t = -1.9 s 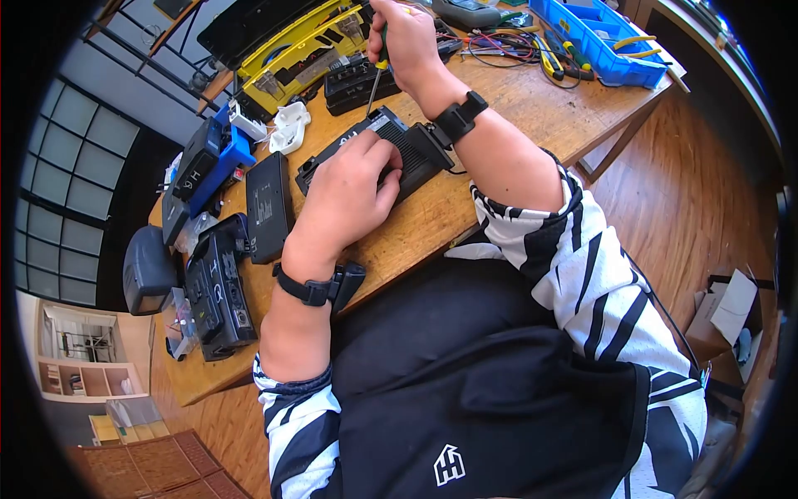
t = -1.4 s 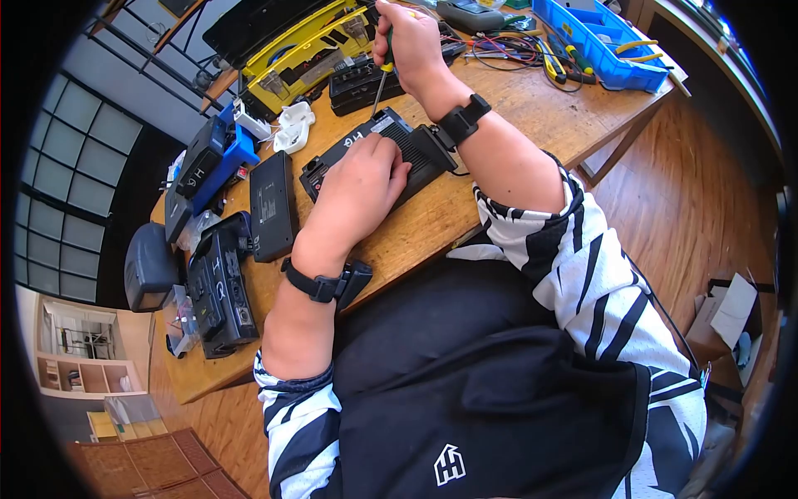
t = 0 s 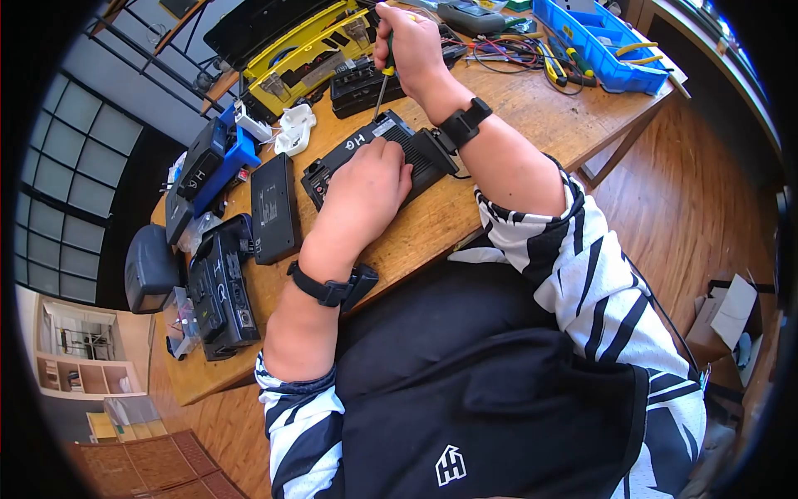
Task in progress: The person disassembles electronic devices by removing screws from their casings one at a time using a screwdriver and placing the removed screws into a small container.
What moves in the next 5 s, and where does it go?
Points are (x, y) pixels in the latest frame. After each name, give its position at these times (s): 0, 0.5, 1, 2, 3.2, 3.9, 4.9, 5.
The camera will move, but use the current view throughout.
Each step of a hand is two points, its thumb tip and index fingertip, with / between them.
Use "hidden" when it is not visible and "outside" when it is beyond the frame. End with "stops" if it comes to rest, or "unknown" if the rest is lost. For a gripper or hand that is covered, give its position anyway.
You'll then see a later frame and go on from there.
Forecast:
green and yellow screwdriver: (388, 72) (387, 73) (387, 72) (391, 68) (392, 68) (397, 62) (423, 35) (428, 28)
black monitor with vented back: (397, 147) (397, 147) (397, 147) (397, 147) (397, 147) (397, 147) (397, 169) (407, 158)
left hand: (408, 167)/(394, 165) (415, 163)/(397, 164) (394, 181)/(393, 171) (402, 173)/(394, 164) (405, 164)/(387, 171) (286, 104)/(278, 107) (387, 223)/(354, 134) (399, 212)/(367, 123)
right hand: (381, 4)/(381, 31) (380, 7)/(381, 33) (383, 5)/(383, 32) (383, 3)/(385, 28) (387, 3)/(386, 28) outside/(393, 25) outside/(421, 1) outside

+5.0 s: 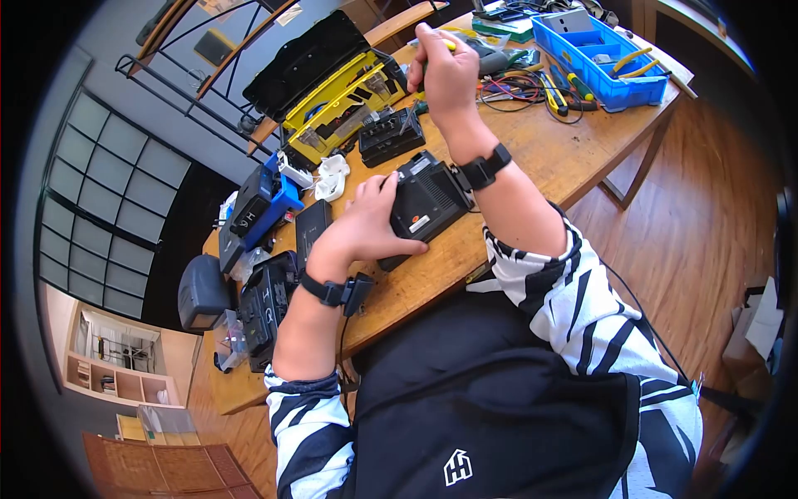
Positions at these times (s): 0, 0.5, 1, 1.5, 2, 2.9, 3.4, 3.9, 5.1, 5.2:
green and yellow screwdriver: (420, 92) (446, 82) (466, 81) (446, 95) (356, 141) (368, 167) (369, 169) (370, 169) (369, 159) (368, 160)
black monitor with vented back: (411, 208) (520, 145) (478, 150) stops
small black battery mount plate: (390, 136) (390, 136) (396, 132) (383, 173) (372, 200) (372, 198) (371, 198) hidden (373, 198) (374, 198)
left hand: (419, 250)/(389, 174) (495, 178)/(472, 127) (407, 146)/(369, 104) (399, 194)/(363, 158) (380, 220)/(336, 183) (382, 216)/(353, 183) (382, 215)/(354, 184) unknown
right hand: (420, 27)/(421, 59) (443, 7)/(442, 53) (472, 9)/(466, 52) (434, 25)/(437, 62) (307, 102)/(327, 123) (323, 141)/(344, 160) (324, 144)/(343, 160) (326, 137)/(350, 157) (342, 110)/(345, 133) (339, 112)/(343, 135)

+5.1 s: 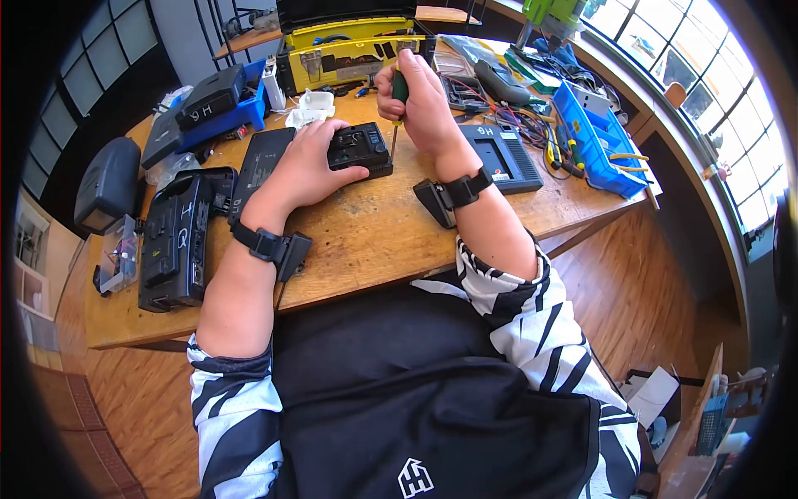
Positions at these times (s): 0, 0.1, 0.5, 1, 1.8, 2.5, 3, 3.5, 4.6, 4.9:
green and yellow screwdriver: (398, 110) (397, 110) (395, 111) (403, 112) (400, 112) (406, 127) (397, 119) (399, 127) (402, 127) (393, 125)
right hand: (408, 49)/(390, 72) (405, 49)/(387, 72) (406, 51)/(381, 72) (413, 56)/(400, 78) (402, 58)/(392, 72) (407, 74)/(411, 98) (396, 64)/(382, 87) (396, 110)/(399, 106) (392, 113)/(404, 107) (392, 120)/(374, 100)

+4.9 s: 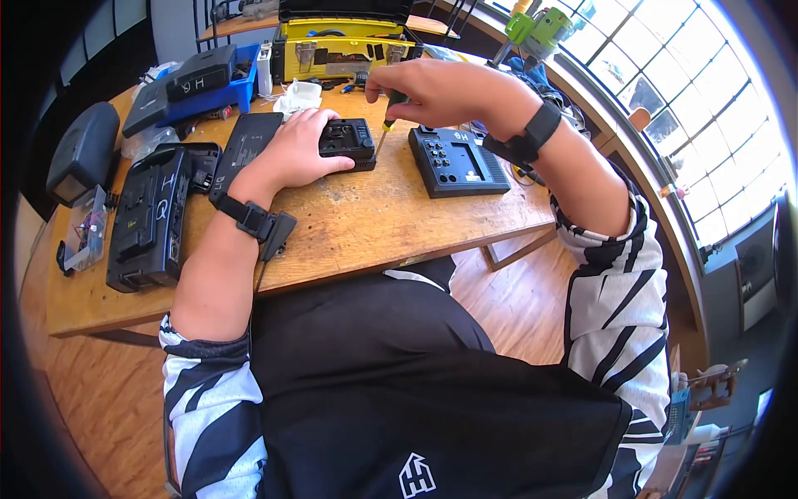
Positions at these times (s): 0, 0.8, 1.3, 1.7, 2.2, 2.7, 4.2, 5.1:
small black battery mount plate: (340, 143) (340, 145) (340, 145) (340, 145) (341, 145) (342, 146) (365, 155) (365, 155)
right hand: (390, 113)/(375, 94) (384, 106)/(416, 110) (388, 124)/(417, 113) (396, 128)/(404, 112) (387, 126)/(426, 117) (388, 130)/(408, 115) (386, 90)/(394, 82) (395, 81)/(385, 72)

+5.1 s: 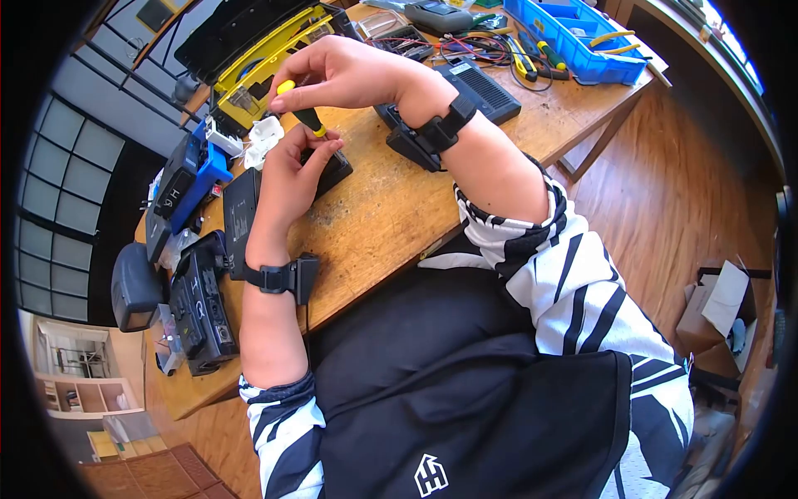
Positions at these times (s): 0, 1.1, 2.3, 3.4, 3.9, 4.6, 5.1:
green and yellow screwdriver: (312, 124) (317, 121) (322, 117) (314, 122) (310, 120) (309, 121) (313, 96)
left hand: (333, 141)/(325, 146) (337, 141)/(325, 148) (338, 138)/(329, 142) (334, 139)/(333, 143) (341, 138)/(326, 146) (336, 140)/(327, 138) (338, 162)/(337, 142)
right hand: (276, 108)/(274, 97) (279, 111)/(275, 92) (271, 105)/(270, 105) (266, 124)/(268, 116) (268, 110)/(272, 103) (270, 129)/(295, 121) (266, 83)/(283, 91)

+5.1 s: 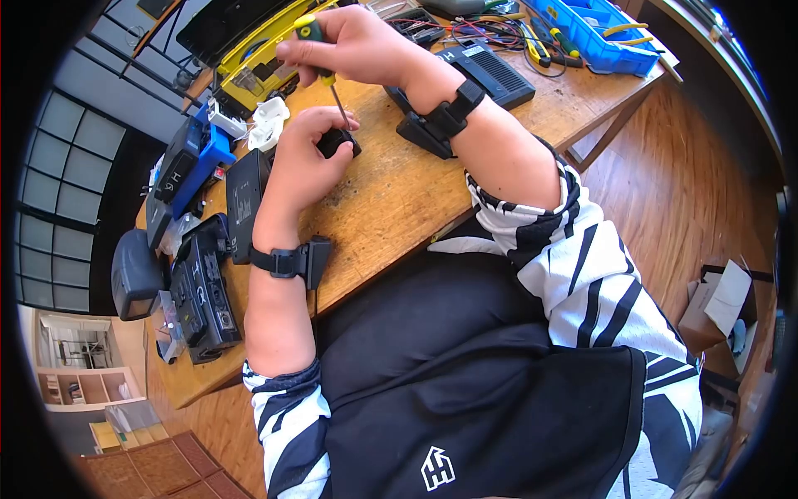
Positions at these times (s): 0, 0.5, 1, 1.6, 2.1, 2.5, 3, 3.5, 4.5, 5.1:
green and yellow screwdriver: (325, 74) (332, 66) (334, 50) (342, 33) (339, 33) (323, 43) (315, 60) (321, 46) (324, 37) (325, 83)
small black battery mount plate: (332, 143) (332, 143) (332, 143) (332, 143) (332, 143) (332, 143) (308, 159) (306, 152) (310, 141) (308, 131)
left hand: (348, 142)/(348, 122) (357, 133)/(346, 116) (344, 117)/(336, 118) (259, 100)/(257, 104) (257, 98)/(254, 95) (272, 146)/(275, 128) (295, 159)/(288, 161) (286, 148)/(276, 151) (313, 200)/(305, 203) (286, 185)/(282, 187)
right hand: (277, 59)/(293, 69) (283, 33)/(302, 56) (291, 19)/(299, 34) (301, 2)/(311, 25) (294, 5)/(307, 28) (285, 10)/(302, 44) (282, 20)/(293, 47) (286, 11)/(294, 31) (274, 38)/(296, 37) (304, 97)/(330, 86)

